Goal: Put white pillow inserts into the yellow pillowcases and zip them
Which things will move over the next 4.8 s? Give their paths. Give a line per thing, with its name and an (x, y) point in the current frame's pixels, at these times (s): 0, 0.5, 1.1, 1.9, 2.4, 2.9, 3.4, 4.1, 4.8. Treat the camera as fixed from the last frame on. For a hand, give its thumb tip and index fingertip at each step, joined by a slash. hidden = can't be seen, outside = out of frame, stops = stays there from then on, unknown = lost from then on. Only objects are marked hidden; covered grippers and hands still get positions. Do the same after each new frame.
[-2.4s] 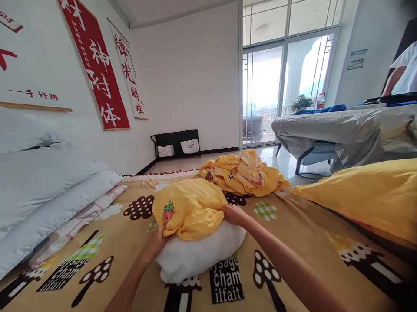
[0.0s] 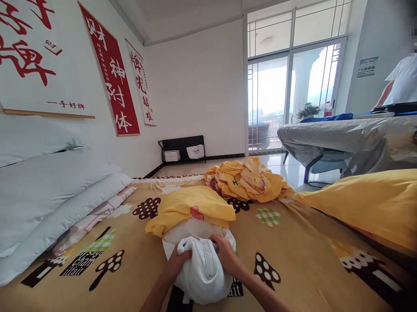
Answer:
white pillow insert: (201, 260) (199, 250) (204, 256) (199, 259) (206, 257) (208, 265) (205, 251) (205, 263) (201, 260)
yellow pillowcase with rabbit print: (191, 209) (191, 209) (194, 207) (198, 213) (196, 215) (197, 215) (190, 214) (195, 217) (186, 217)
left hand: (194, 250)/(194, 242) (198, 230)/(199, 227) (186, 219)/(186, 215) (172, 245)/(172, 250) (182, 241)/(181, 244) (184, 239)/(184, 233) (171, 231)/(171, 221) (177, 246)/(175, 243) (171, 244)/(170, 243)
right hand: (211, 250)/(209, 248) (202, 267)/(204, 231) (215, 280)/(210, 248) (204, 265)/(203, 241) (203, 230)/(205, 226) (211, 243)/(209, 229) (218, 225)/(215, 226) (203, 241)/(202, 237) (208, 226)/(205, 219)

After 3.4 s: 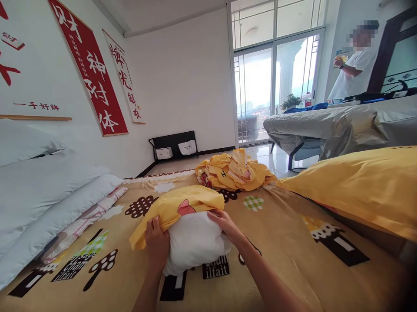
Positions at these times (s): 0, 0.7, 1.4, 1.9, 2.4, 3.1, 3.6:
white pillow insert: (194, 240) (195, 250) (191, 248) (190, 248) (198, 270) (209, 275) (169, 209)
yellow pillowcase with rabbit print: (179, 208) (185, 210) (175, 211) (172, 210) (183, 220) (183, 230) (174, 171)
left hand: (162, 225)/(161, 216) (168, 238)/(167, 236) (162, 238)/(161, 237) (159, 235)/(159, 239) (158, 267)/(162, 267) (192, 276)/(190, 259) (137, 176)/(132, 188)
right hand: (205, 215)/(204, 216) (191, 231)/(191, 227) (196, 217)/(194, 211) (189, 212)/(185, 201) (213, 237)/(211, 230) (220, 258)/(219, 267) (195, 206)/(186, 185)

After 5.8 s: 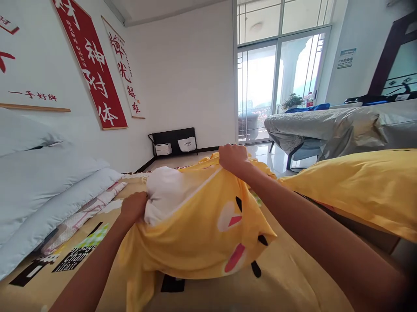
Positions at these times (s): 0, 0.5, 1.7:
white pillow insert: (168, 192) (187, 202) (164, 182)
yellow pillowcase with rabbit print: (199, 232) (226, 247) (198, 228)
left hand: (144, 201)/(144, 201) (164, 214)/(164, 221) (126, 189)/(131, 187)

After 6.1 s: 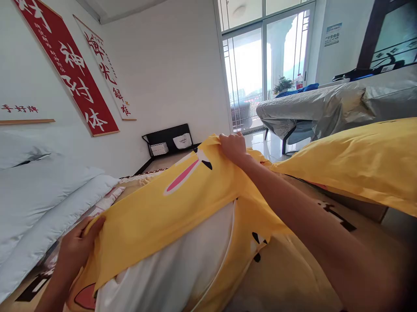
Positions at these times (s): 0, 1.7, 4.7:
white pillow insert: (176, 270) (173, 229) (176, 206)
yellow pillowcase with rabbit print: (182, 217) (185, 256) (193, 244)
left hand: (106, 221)/(101, 226) (144, 233)/(144, 236) (108, 224)/(104, 237)
right hand: (224, 142)/(220, 144) (186, 248)/(184, 238) (240, 182)/(242, 187)

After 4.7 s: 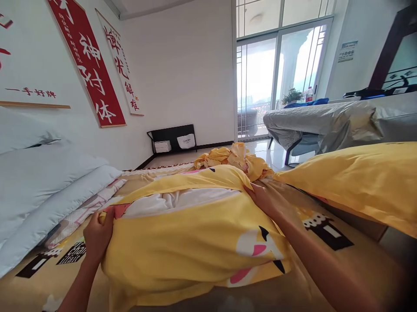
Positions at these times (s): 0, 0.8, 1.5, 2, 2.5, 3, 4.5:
white pillow insert: (179, 202) (204, 216) (164, 231) (149, 214) (144, 213) (164, 204) (167, 216)
yellow pillowcase with rabbit print: (192, 240) (209, 251) (189, 221) (183, 227) (171, 223) (177, 234) (166, 245)
left hand: (113, 211)/(108, 223) (170, 225)/(170, 222) (112, 196)/(108, 198) (99, 212)/(93, 218) unknown
right hand: (243, 186)/(245, 191) (232, 186)/(233, 190) (232, 191)/(229, 182) (215, 161)/(216, 160) (224, 159)/(222, 160) (195, 201)/(200, 202) (211, 215)/(206, 209)

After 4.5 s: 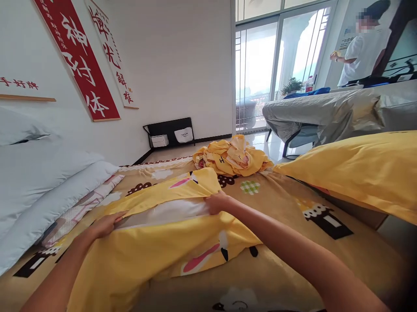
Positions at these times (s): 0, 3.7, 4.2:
yellow pillowcase with rabbit print: (166, 241) (174, 233) (177, 236)
right hand: (211, 210)/(207, 204) (241, 187)/(232, 185) (244, 190)/(239, 192)

